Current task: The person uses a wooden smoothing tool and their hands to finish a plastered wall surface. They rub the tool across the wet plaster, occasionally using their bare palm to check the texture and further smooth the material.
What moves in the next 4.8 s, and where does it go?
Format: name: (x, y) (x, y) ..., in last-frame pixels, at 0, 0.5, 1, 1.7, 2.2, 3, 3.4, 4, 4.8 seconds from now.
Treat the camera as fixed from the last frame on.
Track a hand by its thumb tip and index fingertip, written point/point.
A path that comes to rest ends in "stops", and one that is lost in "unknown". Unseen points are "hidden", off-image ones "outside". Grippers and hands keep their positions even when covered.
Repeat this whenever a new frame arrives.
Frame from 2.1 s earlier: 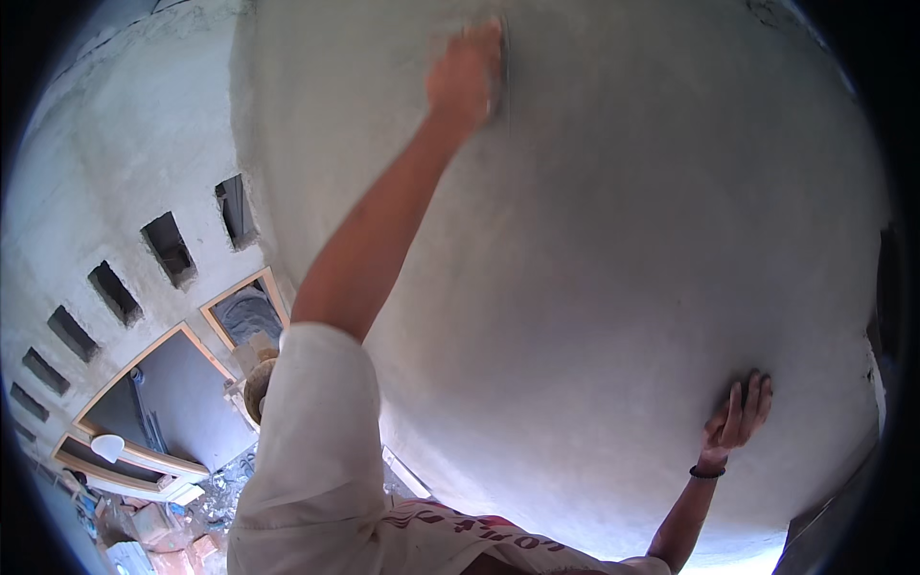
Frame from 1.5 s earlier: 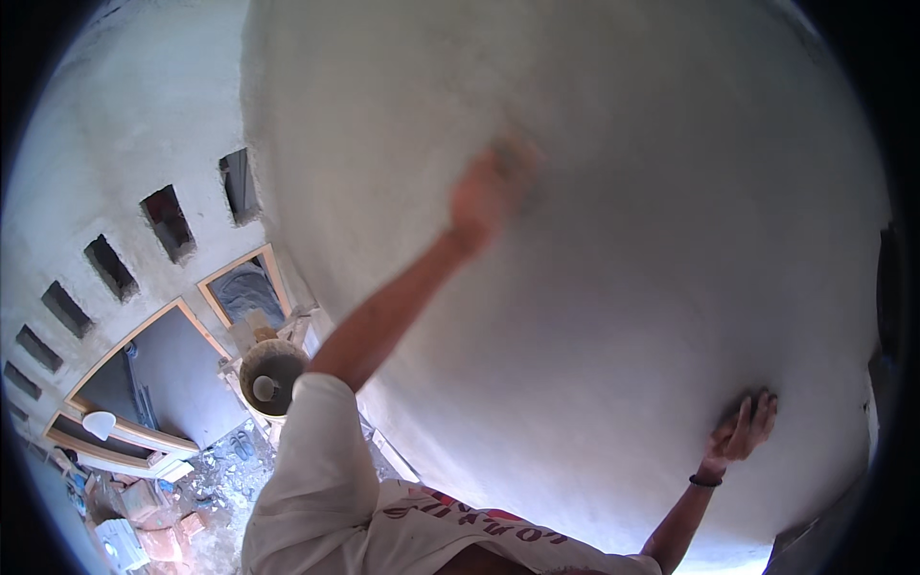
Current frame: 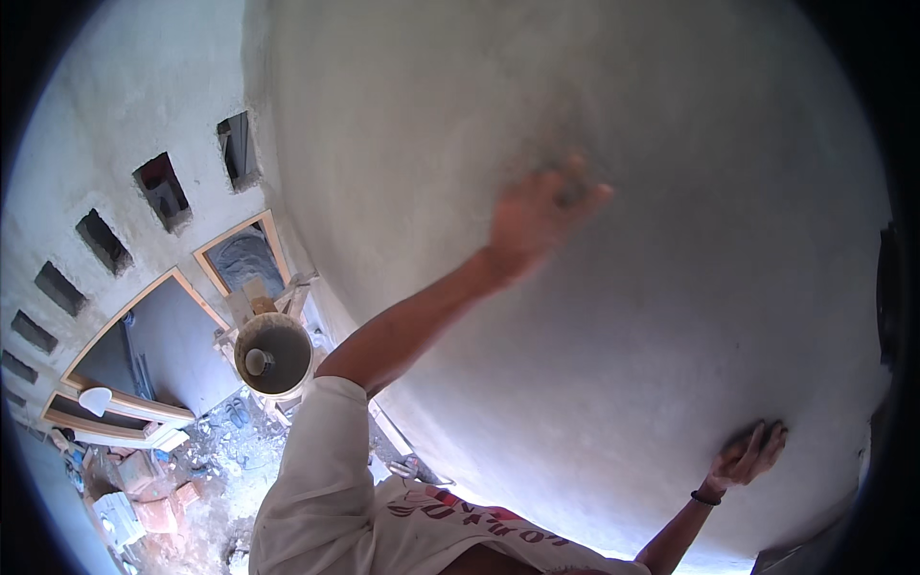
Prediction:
wooden plastering float: (555, 198) (632, 101) (648, 45) outside outside (641, 30) (572, 113) (492, 213) (380, 218)
left hand: (581, 167)/(572, 130) (667, 93)/(679, 61) (670, 42)/(709, 31) unknown
right hand: (751, 441)/(764, 423) (752, 445)/(762, 424) (748, 444)/(759, 424) (748, 445)/(758, 427) (746, 446)/(755, 427) (746, 445)/(756, 425) (744, 441)/(755, 419) (723, 413)/(741, 389) (670, 370)/(687, 343)

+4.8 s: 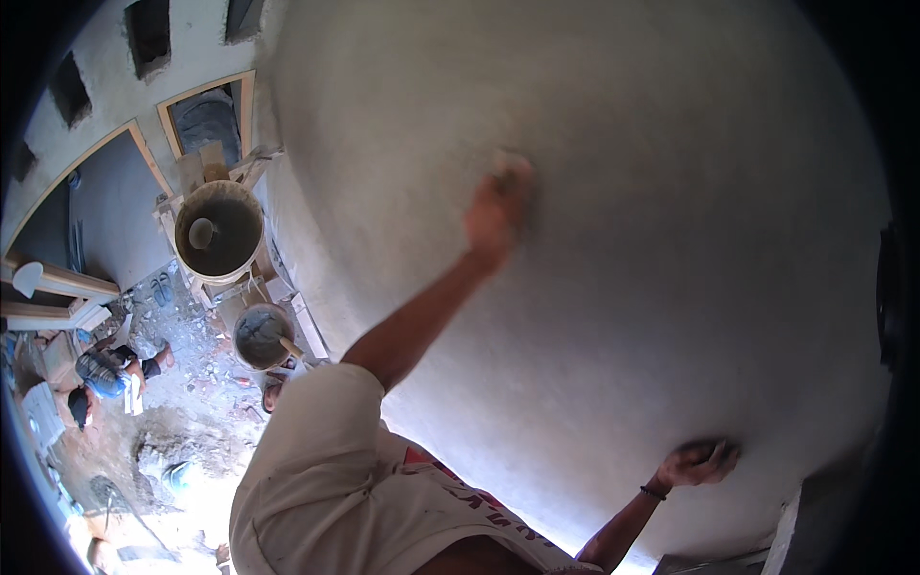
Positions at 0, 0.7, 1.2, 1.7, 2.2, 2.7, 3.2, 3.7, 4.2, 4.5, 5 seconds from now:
wooden plastering float: (512, 194) (488, 270) (486, 269) (484, 269) (488, 270) (487, 273) (528, 210) (617, 107) (664, 11) (757, 171) (816, 153)
left hand: (526, 166)/(514, 174) (497, 281)/(504, 253) (497, 283)/(503, 248) (499, 281)/(501, 247) (502, 287)/(505, 254) (502, 288)/(504, 256) (527, 214)/(554, 180) (626, 113)/(632, 73) (690, 21)/(699, 5) (758, 170)/(794, 176) (832, 155)/(852, 162)
right hand: (709, 454)/(728, 441) (670, 412)/(697, 391) (533, 217)/(523, 171) (546, 198)/(533, 152) (439, 145)/(426, 110) (467, 160)/(454, 118) (631, 78)/(636, 29) (786, 407)/(815, 389) (786, 407)/(809, 386) (785, 414)/(805, 393) (786, 407)/(802, 389)

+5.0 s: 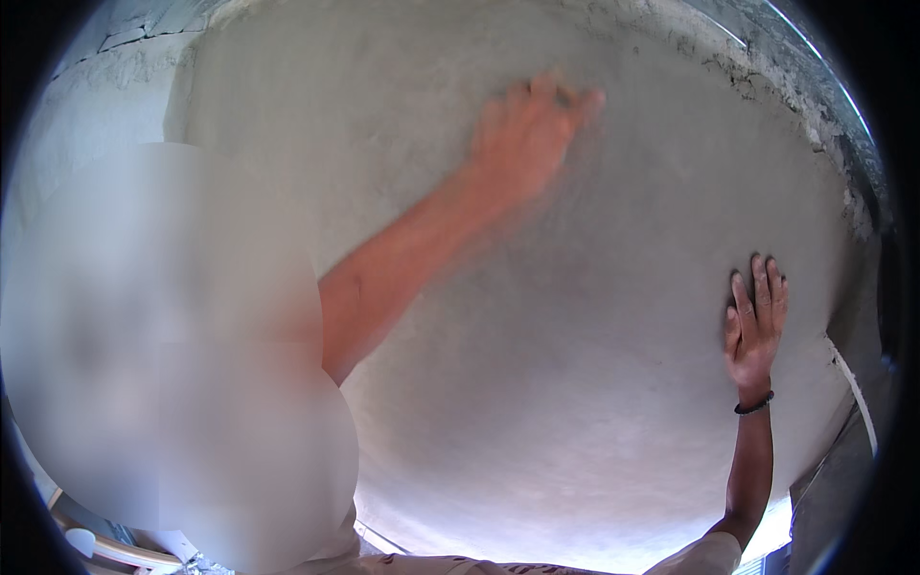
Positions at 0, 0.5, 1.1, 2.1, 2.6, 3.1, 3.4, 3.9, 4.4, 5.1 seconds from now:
wooden plastering float: (543, 129) (537, 128) (483, 61) (269, 488) (281, 501) (301, 462) (488, 311) (656, 117) (604, 52) (597, 105)
left hand: (552, 111)/(575, 83) (536, 140)/(583, 108) (491, 40)/(497, 20) (275, 484)/(272, 485) (283, 495)/(281, 493) (290, 457)/(289, 451) (499, 341)/(490, 302) (667, 124)/(671, 86) (618, 63)/(626, 25) (623, 98)/(619, 68)
right hand: (733, 305)/(733, 276) (737, 305)/(737, 275) (752, 313)/(752, 285) unknown

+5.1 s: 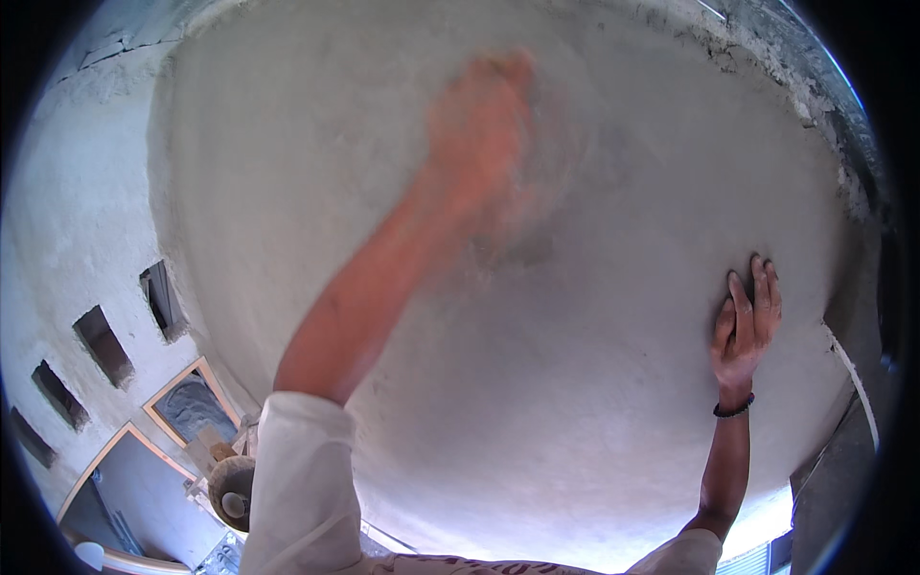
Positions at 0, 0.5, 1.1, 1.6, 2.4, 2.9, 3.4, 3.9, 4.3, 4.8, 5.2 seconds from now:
wooden plastering float: (497, 122) (468, 98) (541, 192) (489, 97) (571, 150) (624, 141) (476, 275) (469, 283) (349, 188) (336, 241) (440, 348)
left hand: (522, 111)/(520, 79) (485, 102)/(497, 66) (548, 173)/(547, 151) (513, 105)/(528, 69) (575, 127)/(600, 103) (612, 136)/(623, 109) (492, 267)/(529, 243) (472, 249)/(481, 218) (359, 183)/(355, 163) (338, 235)/(332, 213) (440, 343)/(431, 317)
right hand: (738, 301)/(736, 274) (741, 300)/(737, 277) (743, 306)/(741, 283) (745, 304)/(742, 282) (748, 306)/(745, 284) (749, 306)/(745, 285) (754, 307)/(751, 286) (756, 299)/(751, 275) (757, 301)/(752, 277) (752, 296)/(748, 274) (746, 297)/(747, 271)

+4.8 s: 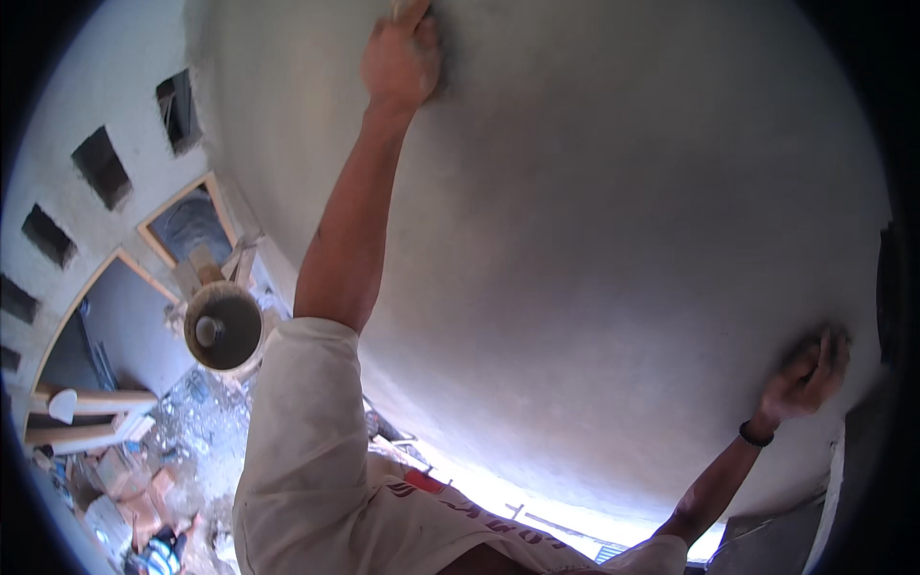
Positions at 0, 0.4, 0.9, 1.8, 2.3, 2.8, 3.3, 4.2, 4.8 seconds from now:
wooden plastering float: (423, 46) (505, 215) (487, 243) (385, 292) (381, 291) (404, 325) (419, 293) (488, 194) (454, 200)
left hand: (428, 39)/(429, 12) (507, 208)/(510, 174) (498, 258)/(483, 220) (382, 284)/(372, 273) (382, 278)/(371, 266) (399, 315)/(391, 306) (422, 293)/(413, 274) (486, 193)/(469, 163) (465, 216)/(477, 181)
right hand: (822, 350)/(829, 329) (822, 348)/(834, 327) (599, 162)/(573, 110) (401, 159)/(373, 138) (444, 142)/(411, 111) (691, 276)/(697, 219) (723, 285)/(728, 230) (715, 279)/(720, 228) (709, 275)/(709, 230)

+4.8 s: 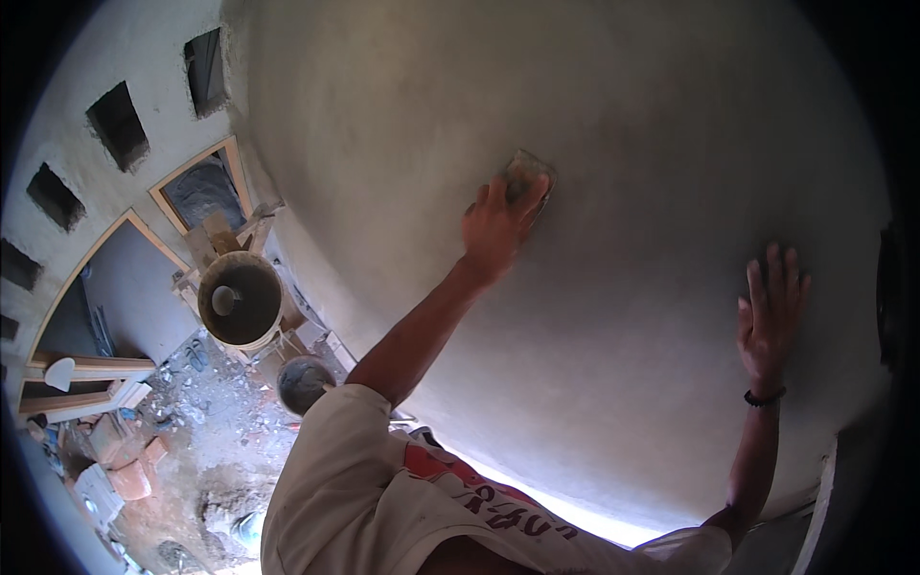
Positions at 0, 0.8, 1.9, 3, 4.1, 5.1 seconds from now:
wooden plastering float: (519, 194) (516, 163) (451, 184) (498, 309) (558, 302) hidden
left hand: (527, 211)/(547, 179) (526, 175)/(522, 139) (449, 174)/(441, 148) (497, 299)/(491, 276) (567, 310)/(583, 285) unknown
right hand: (746, 297)/(752, 259) (748, 295)/(751, 260) (646, 244)/(642, 197) (551, 233)/(529, 194) (742, 79)/(732, 28) (844, 351)/(864, 321)

